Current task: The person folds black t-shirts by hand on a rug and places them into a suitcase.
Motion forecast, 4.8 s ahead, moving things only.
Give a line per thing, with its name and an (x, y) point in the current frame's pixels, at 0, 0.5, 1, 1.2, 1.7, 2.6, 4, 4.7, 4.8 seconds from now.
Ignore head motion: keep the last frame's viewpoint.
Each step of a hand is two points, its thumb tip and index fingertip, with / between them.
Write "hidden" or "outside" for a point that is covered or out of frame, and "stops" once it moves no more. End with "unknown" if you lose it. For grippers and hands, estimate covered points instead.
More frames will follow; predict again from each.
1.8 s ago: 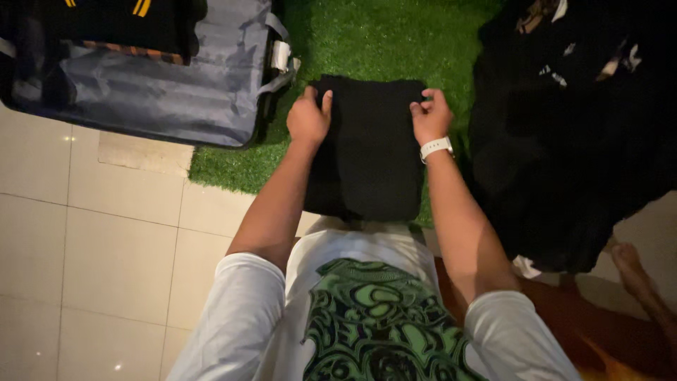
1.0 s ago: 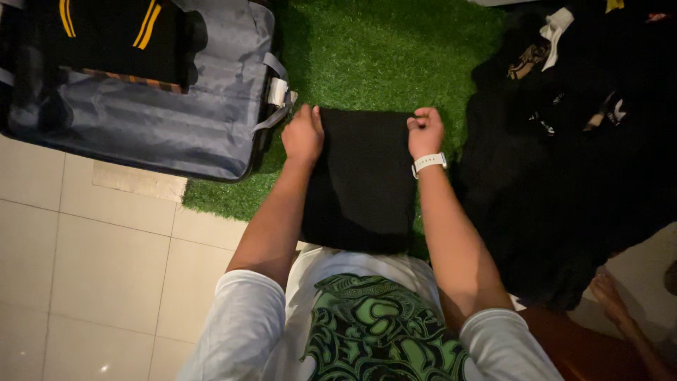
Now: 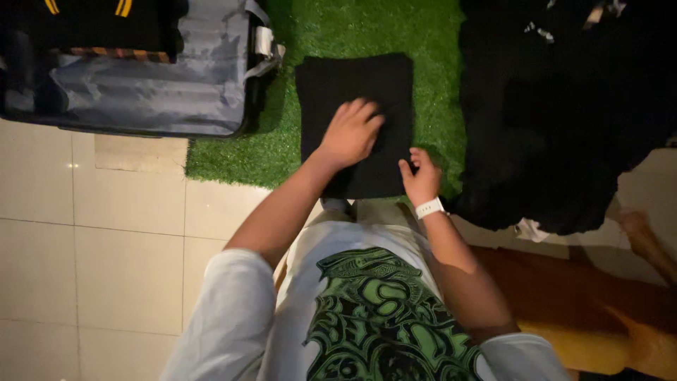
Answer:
left hand: (375, 135)/(379, 122) (418, 129)/(420, 123) (426, 123)/(410, 118) (429, 123)/(409, 116) (429, 107)/(423, 103) (385, 82)/(383, 45) (325, 108)/(315, 78) (316, 197)/(315, 162) (315, 193)/(316, 160)
right hand: (402, 162)/(412, 151) (408, 161)/(416, 154) (409, 163)/(412, 153) (408, 160)/(413, 153) (407, 156)/(409, 151) (378, 171)/(388, 147) (359, 104)/(364, 69) (376, 193)/(368, 160) (376, 191)/(368, 159)

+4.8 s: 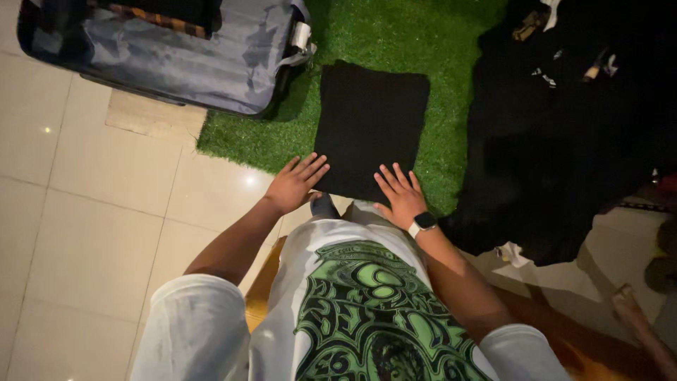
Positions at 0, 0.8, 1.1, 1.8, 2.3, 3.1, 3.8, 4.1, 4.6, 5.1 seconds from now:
black t-shirt with small green logo: (370, 131) (407, 136) (390, 116) (375, 121) (377, 119) (385, 116) (385, 100) (383, 88) (388, 91) (380, 103)
left hand: (320, 196)/(327, 165) (348, 76)/(338, 83) (351, 24)/(337, 20) (319, 151)/(317, 152) (321, 155)/(313, 157) (348, 104)/(329, 104) (347, 28)/(339, 35) (348, 11)/(337, 18) (355, 6)/(346, 7) (363, 75)/(362, 40)
right hand: (378, 206)/(377, 174) (492, 122)/(523, 103) (461, 73)/(491, 45) (411, 183)/(415, 186) (412, 181)/(417, 179) (429, 137)/(436, 133) (444, 63)/(450, 51) (438, 47)/(448, 35) (427, 57)/(450, 32) (404, 82)/(433, 54)

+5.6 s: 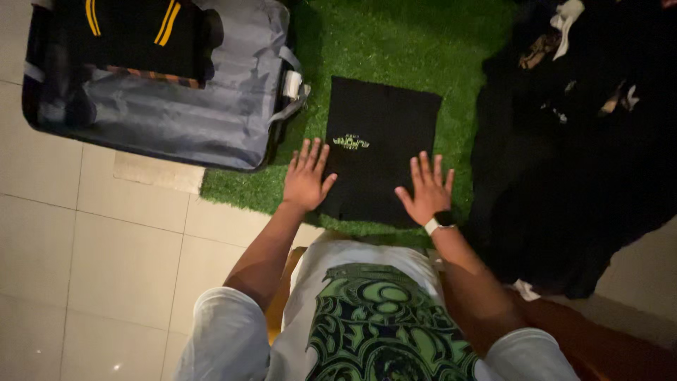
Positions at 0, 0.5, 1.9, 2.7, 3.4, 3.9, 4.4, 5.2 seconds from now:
left hand: (334, 174)/(325, 144) (327, 194)/(322, 193) (328, 151)/(324, 158) (339, 101)/(328, 106) (367, 123)/(361, 101) (338, 196)/(329, 165) (325, 207)/(317, 184) (330, 124)/(320, 124)
right hand: (397, 187)/(415, 156) (414, 215)/(421, 204) (434, 105)/(436, 108) (435, 108)/(442, 99) (393, 148)/(410, 118) (395, 203)/(412, 173) (407, 235)/(417, 212) (430, 122)/(436, 128)

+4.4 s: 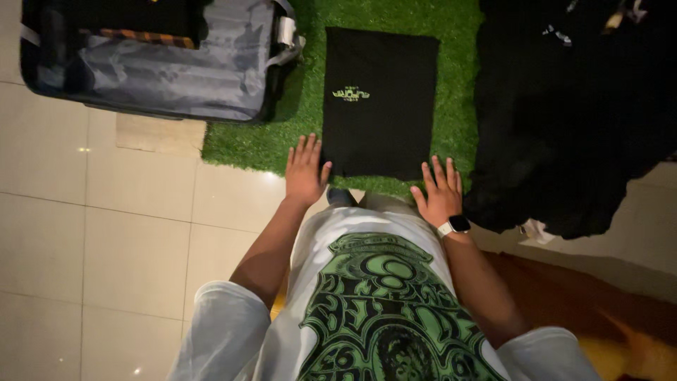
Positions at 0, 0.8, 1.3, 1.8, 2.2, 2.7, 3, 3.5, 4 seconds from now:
black t-shirt with small green logo: (379, 104) (375, 111) (378, 113) (382, 113) (379, 121) (397, 108) (405, 107) (385, 123) (382, 124)
left hand: (327, 163)/(318, 139) (327, 73)/(317, 75) (327, 49)/(322, 55) (332, 41)/(319, 44) (337, 96)/(327, 103) (347, 86)/(343, 73) (344, 116)/(355, 95) (341, 96)/(327, 86) (328, 133)/(320, 132)
right hand: (415, 188)/(424, 163) (435, 67)/(441, 74) (442, 62)/(446, 64) (440, 72)/(446, 65) (415, 114)/(431, 110) (442, 123)/(451, 94) (447, 127)/(454, 106) (431, 111)/(449, 93) (430, 156)/(436, 146)

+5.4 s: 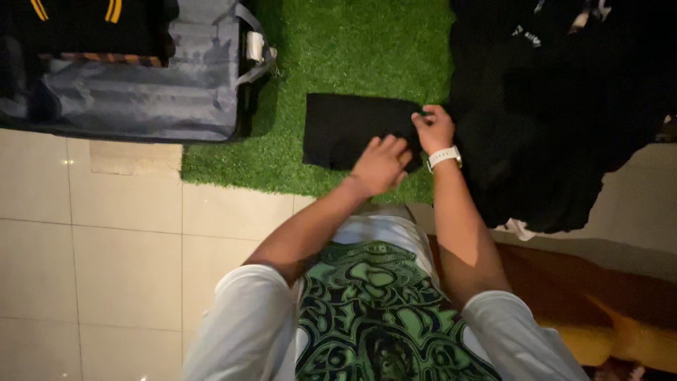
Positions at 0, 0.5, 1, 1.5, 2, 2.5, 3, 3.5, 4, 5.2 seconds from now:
left hand: (401, 175)/(404, 161) (408, 178)/(411, 173) (400, 172)/(407, 158) (345, 152)/(336, 114) (346, 153)/(336, 113) (359, 149)/(363, 111) (361, 150)/(366, 111) (363, 144)/(367, 110) (396, 162)/(415, 162) (311, 127)/(307, 123)
right hand: (414, 116)/(424, 109) (410, 108)/(416, 96) (424, 107)/(423, 95) (366, 152)/(380, 117) (364, 154)/(379, 118) (362, 144)/(369, 110) (364, 145)/(371, 111) (383, 139)/(400, 109) (452, 162)/(458, 150) (399, 152)/(403, 141)

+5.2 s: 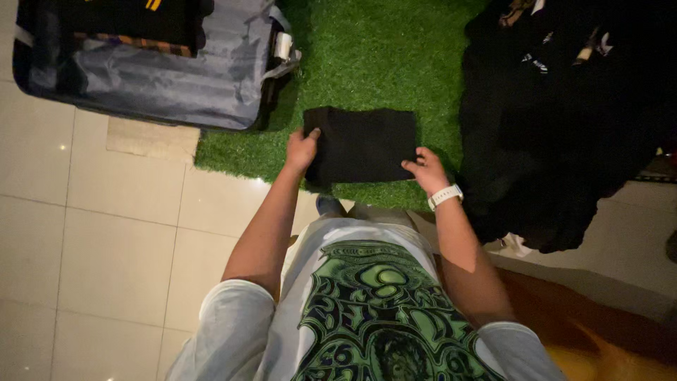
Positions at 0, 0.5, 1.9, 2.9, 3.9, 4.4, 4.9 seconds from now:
left hand: (319, 131)/(315, 127) (311, 113)/(306, 109) (317, 118)/(308, 111) (309, 128)/(304, 129) (331, 150)/(324, 129) (346, 153)/(324, 117) (344, 150)/(321, 117)
right hand: (403, 164)/(408, 154) (397, 119)/(402, 111) (411, 118)/(411, 115) (357, 102)/(355, 100) (357, 144)/(370, 112) (370, 153)/(393, 118) (371, 149)/(394, 115)

